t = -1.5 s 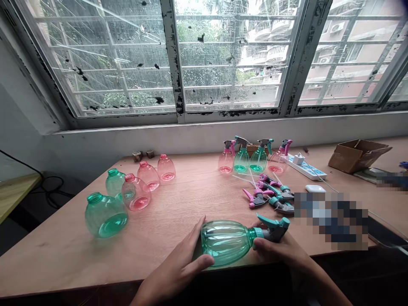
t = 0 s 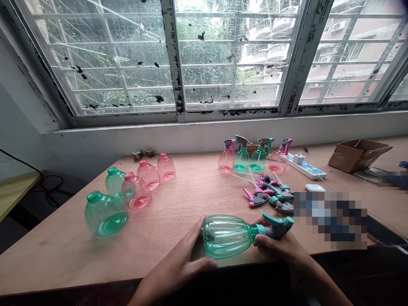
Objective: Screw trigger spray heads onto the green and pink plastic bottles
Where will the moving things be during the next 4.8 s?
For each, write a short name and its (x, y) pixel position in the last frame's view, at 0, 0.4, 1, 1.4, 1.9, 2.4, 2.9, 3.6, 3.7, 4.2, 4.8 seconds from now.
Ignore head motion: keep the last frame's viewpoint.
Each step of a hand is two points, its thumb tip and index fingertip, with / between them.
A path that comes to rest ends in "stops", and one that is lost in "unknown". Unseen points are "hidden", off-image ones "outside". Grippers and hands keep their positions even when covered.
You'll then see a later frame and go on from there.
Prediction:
left hand: (211, 262)/(205, 217) (212, 263)/(204, 215) (211, 260)/(204, 218) (212, 266)/(200, 215) (213, 274)/(201, 215) (211, 268)/(203, 213) (210, 264)/(203, 214) (209, 263)/(203, 213) (211, 267)/(203, 213) unknown

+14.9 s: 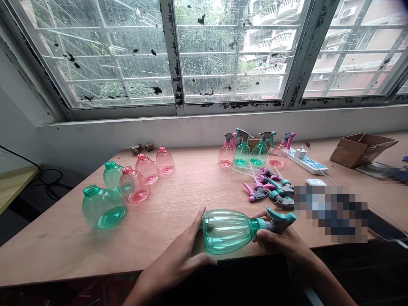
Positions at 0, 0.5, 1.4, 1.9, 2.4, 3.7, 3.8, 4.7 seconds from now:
teal and grey trigger spray head: (277, 223) (278, 225) (274, 230) (274, 229) (272, 227) (273, 230) (273, 232) (267, 221)
right hand: (257, 230)/(252, 221) (255, 232)/(253, 227) (249, 238)/(248, 229) (251, 239)/(252, 233) (251, 237)/(250, 233) (249, 241)/(251, 233) (249, 243)/(250, 235) (250, 227)/(264, 244)

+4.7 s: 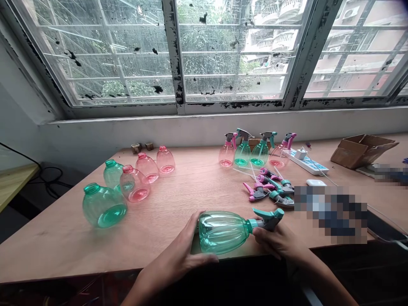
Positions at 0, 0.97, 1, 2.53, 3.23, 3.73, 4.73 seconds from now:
green plastic bottle: (223, 232) (227, 169) (228, 169) (227, 164) stops
teal and grey trigger spray head: (268, 221) (233, 142) (233, 143) (227, 140) stops
pink plastic bottle: (135, 184) (135, 184) (135, 184) (142, 185) (185, 213) (204, 211) (194, 210)
pink and grey trigger spray head: (258, 193) (258, 193) (258, 193) hidden (252, 203) (260, 212) (264, 209)
left hand: (215, 258)/(205, 209) (214, 255)/(212, 214) (214, 255)/(213, 215) (150, 178)/(153, 179) (193, 218)/(174, 182) (204, 229)/(194, 202) (184, 209)/(182, 197)
right hand: (250, 227)/(264, 243) (236, 152)/(238, 155) (232, 152)/(235, 155) unknown

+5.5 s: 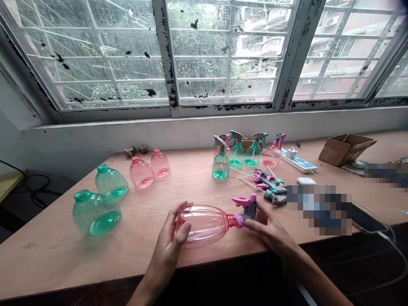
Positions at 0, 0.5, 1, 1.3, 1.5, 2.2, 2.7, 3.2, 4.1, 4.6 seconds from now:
pink plastic bottle: (203, 225) (210, 224) (211, 223) (212, 225) (212, 225) (212, 224) (213, 222) stops
pink and grey trigger spray head: (247, 212) (255, 217) (256, 219) (257, 221) (257, 220) (258, 224) (258, 223) (258, 222) (259, 219) (260, 218)
left hand: (186, 217)/(186, 203) (204, 230)/(194, 202) (210, 240)/(194, 200) (212, 245)/(193, 199) (213, 248)/(192, 200) (214, 246)/(194, 200) (211, 242)/(194, 202) (209, 237)/(193, 202) (211, 240)/(194, 202) (207, 234)/(196, 204)
right hand: (246, 221)/(240, 204) (238, 222)/(236, 219) (237, 223)/(236, 219) (238, 226)/(236, 223) (238, 226)/(235, 223) (238, 230)/(235, 224) (238, 229)/(236, 223) (238, 226)/(237, 227) (240, 223)/(239, 231) (241, 222)/(240, 231)

